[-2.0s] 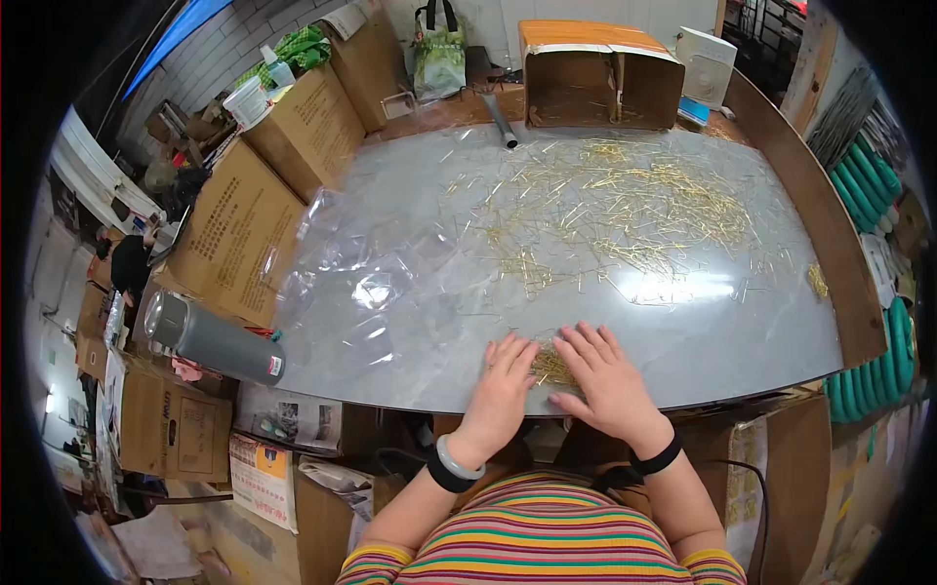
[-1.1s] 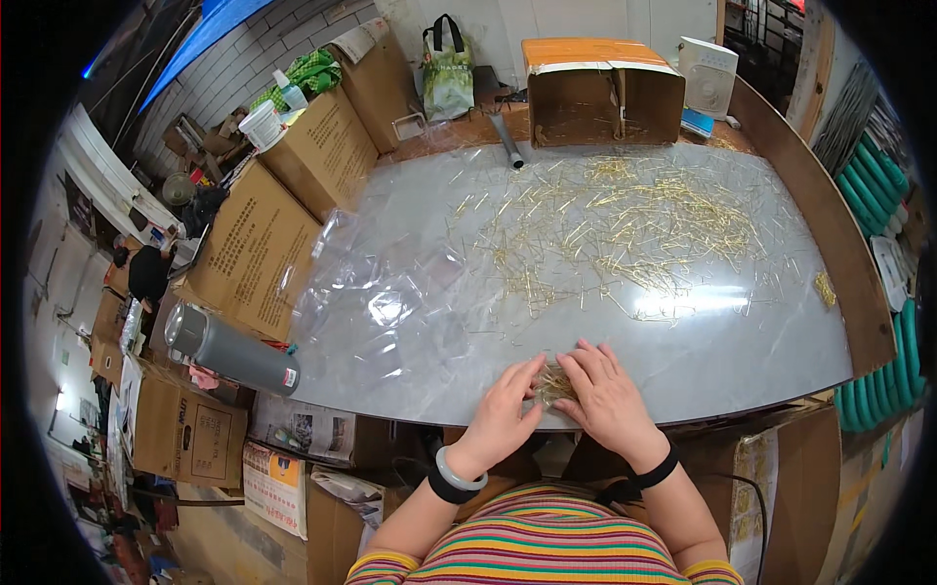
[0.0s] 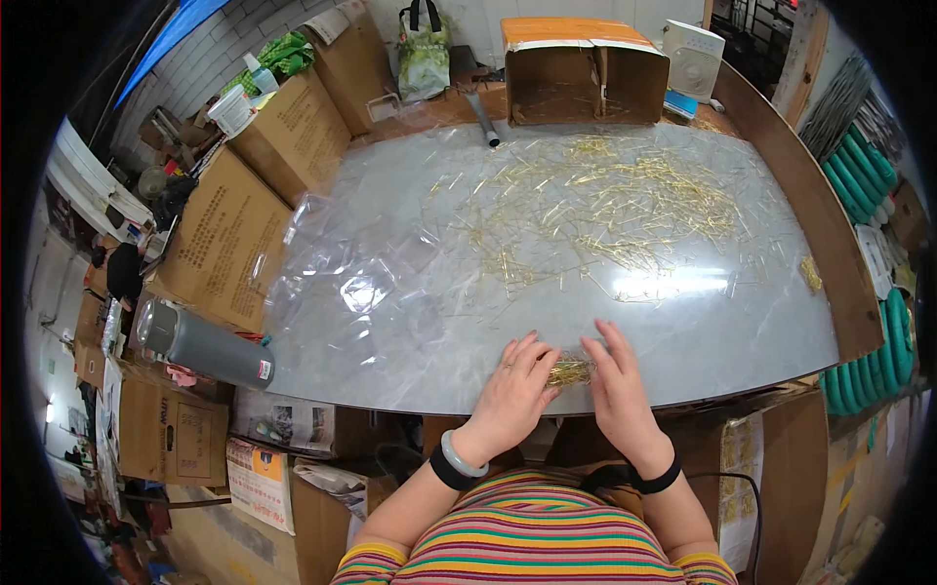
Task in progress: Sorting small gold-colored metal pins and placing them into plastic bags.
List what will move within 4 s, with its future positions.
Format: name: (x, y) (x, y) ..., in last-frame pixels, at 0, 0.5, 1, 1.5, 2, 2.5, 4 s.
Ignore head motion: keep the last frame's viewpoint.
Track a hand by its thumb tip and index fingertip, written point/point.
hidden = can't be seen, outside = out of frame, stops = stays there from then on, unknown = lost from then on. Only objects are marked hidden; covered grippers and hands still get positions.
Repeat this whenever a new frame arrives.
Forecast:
bunch of gold pins: (570, 371) (563, 371) (556, 376) (548, 376) (531, 375) (534, 371) (551, 374)
left hand: (552, 395)/(557, 348) (548, 393)/(553, 345) (551, 394)/(549, 340) (543, 393)/(538, 330) (522, 399)/(530, 340) (522, 395)/(523, 338) (534, 387)/(542, 352)
right hand: (590, 381)/(582, 341) (600, 374)/(590, 321) (586, 390)/(574, 323) (552, 404)/(554, 350) (551, 392)/(547, 360) (552, 386)/(547, 352) (555, 394)/(555, 351)

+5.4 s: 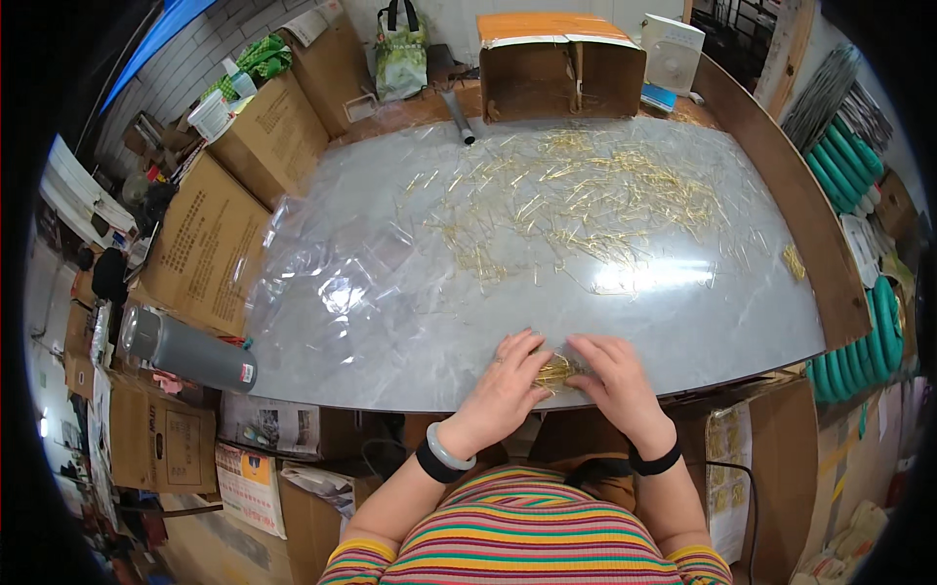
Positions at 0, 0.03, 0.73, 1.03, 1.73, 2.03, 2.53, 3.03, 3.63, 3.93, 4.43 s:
bunch of gold pins: (555, 371) (554, 372) (534, 376) (531, 374) (528, 371) (516, 363) (523, 368) (528, 365) (513, 374) (496, 436) (519, 381)
small clear plastic pack: hidden hidden hidden hidden hidden hidden (438, 375) (509, 432) (509, 429) (500, 438) (519, 381)
left hand: (544, 392)/(549, 348) (543, 391)/(547, 351) (540, 403)/(526, 328) (525, 397)/(523, 336) (520, 384)/(513, 334) (385, 340)/(412, 342) (404, 366)/(428, 372) (489, 434)/(505, 440) (486, 429)/(505, 422) (483, 427)/(507, 424) (508, 368)/(512, 383)
right hand: (575, 386)/(571, 342) (575, 383)/(572, 341) (540, 406)/(546, 342) (540, 399)/(534, 342) (552, 380)/(531, 348) (546, 377)/(527, 346) (552, 380)/(536, 354) (560, 375)/(541, 353) (545, 381)/(522, 358) (534, 437)/(504, 419) (535, 385)/(523, 370)

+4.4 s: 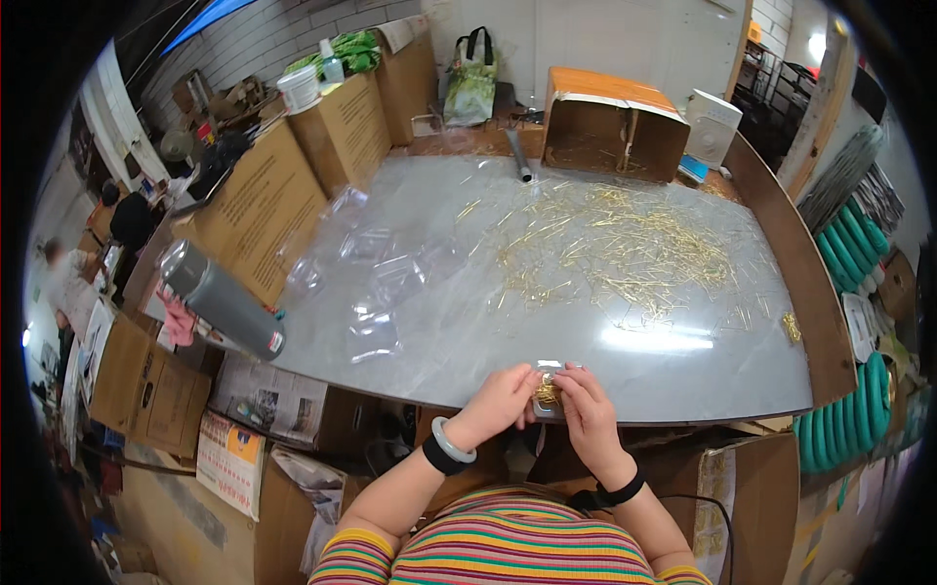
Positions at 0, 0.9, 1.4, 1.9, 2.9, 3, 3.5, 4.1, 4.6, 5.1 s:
bunch of gold pins: (548, 390) (581, 358) (583, 359) (580, 363) (576, 363) (575, 365) (571, 358) (563, 382) (561, 364) (547, 377)
small clear plastic pack: (548, 390) (583, 358) (583, 360) (579, 363) (577, 363) (576, 365) (571, 357) (564, 381) (562, 362) (547, 377)
left hand: (539, 378)/(538, 394) (550, 405)/(548, 366) (549, 405)/(552, 368) (550, 405)/(551, 374) (560, 403)/(543, 359) (561, 407)/(544, 360) (565, 409)/(554, 360) (576, 407)/(563, 364) (557, 410)/(554, 371) (529, 408)/(528, 341)
right hand: (563, 395)/(555, 379) (578, 401)/(596, 367) (577, 396)/(580, 380) (581, 392)/(583, 385) (572, 403)/(575, 408) (592, 374)/(597, 366) (588, 377)/(589, 362) (588, 372)/(588, 354) (580, 388)/(592, 343) (548, 417)/(553, 375)

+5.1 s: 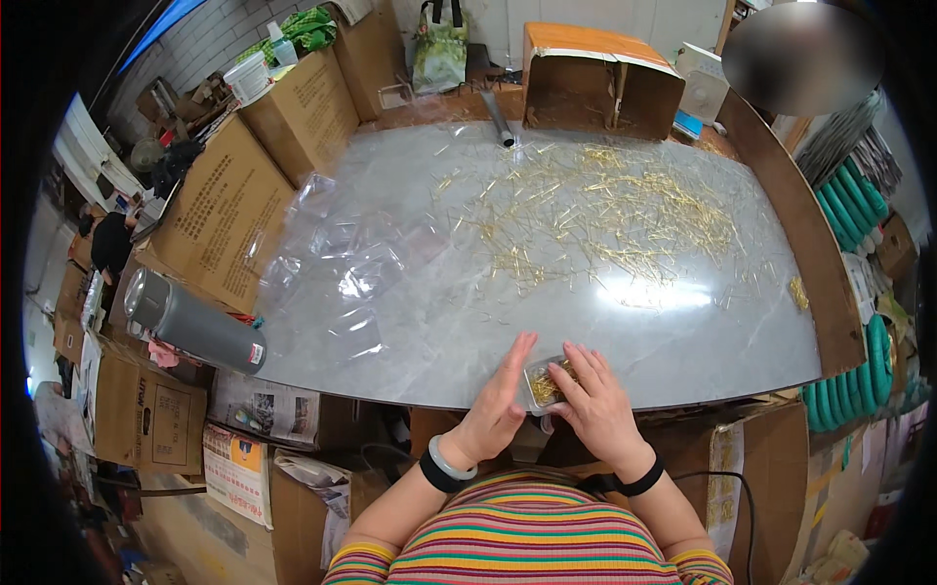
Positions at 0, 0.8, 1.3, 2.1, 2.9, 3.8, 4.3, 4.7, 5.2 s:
bunch of gold pins: (546, 385) (542, 378) (492, 355) (491, 320) stops
small clear plastic pack: (546, 385) (542, 379) (492, 355) (491, 320) stops
bunch of gold pins: hidden (517, 237) (551, 304) (583, 317) (589, 341) (567, 363) (568, 365) (562, 359) (570, 361)
left hand: (529, 413)/(521, 333) (528, 407)/(543, 365) (490, 388)/(496, 346) (529, 420)/(541, 401) (544, 390)/(542, 348) (543, 390)/(542, 333) (544, 383)/(559, 345) (561, 398)/(567, 362) (556, 388)/(559, 345)
right hand: (549, 410)/(551, 366) (488, 314)/(480, 259) (563, 380)/(553, 328) (561, 377)/(573, 333) (581, 372)/(599, 329) (596, 391)/(603, 360) (604, 352)/(584, 327) (587, 345)/(573, 331) (596, 337)/(571, 318)

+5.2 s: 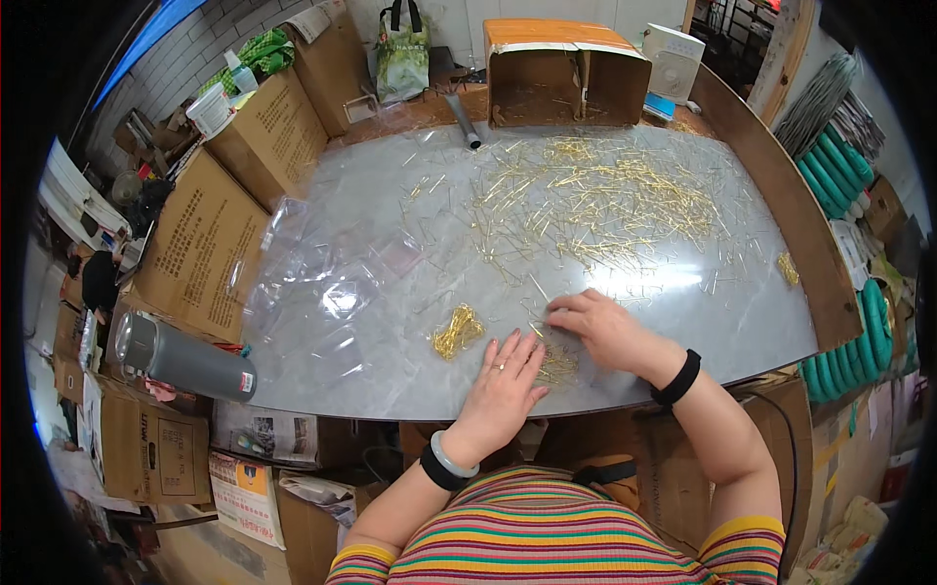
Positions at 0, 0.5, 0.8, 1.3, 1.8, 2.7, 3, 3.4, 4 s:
bunch of gold pins: (553, 363) (541, 364) (541, 360) (553, 363) (560, 368) (529, 375) (551, 372) (553, 372) hidden
left hand: (542, 391)/(541, 348) (517, 408)/(529, 351) (524, 396)/(519, 336) (537, 400)/(532, 346) (551, 389)/(550, 348) (514, 382)/(515, 359) (535, 396)/(530, 349) (534, 387)/(546, 350) (537, 387)/(543, 341)
right hand: (578, 335)/(550, 319) (568, 391)/(560, 346) (561, 380)/(553, 315) (581, 394)/(575, 337) (585, 393)/(588, 347) (544, 393)/(534, 357) (568, 377)/(564, 339) (563, 401)/(566, 338) (556, 379)/(552, 338)

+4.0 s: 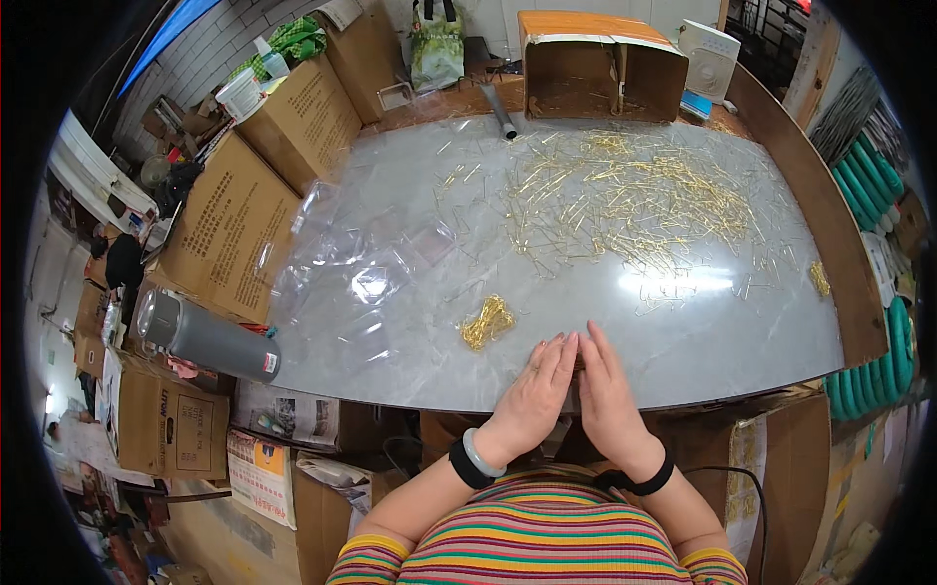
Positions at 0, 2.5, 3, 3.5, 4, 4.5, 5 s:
bunch of gold pins: (486, 322) (523, 448) (558, 381) (580, 371) stops
small clear plastic pack: (486, 322) (523, 447) (556, 379) (578, 369) (580, 371) stops
left hand: (564, 383)/(573, 337) (502, 445)/(509, 453) (539, 373)/(537, 371) (564, 394)/(565, 352) (563, 395)/(569, 355) unknown
right hand: (584, 376)/(582, 334) (556, 451)/(538, 430) (575, 377)/(570, 361) (609, 388)/(617, 354) (588, 404)/(595, 363) (605, 364)/(611, 345) (586, 385)/(604, 347)

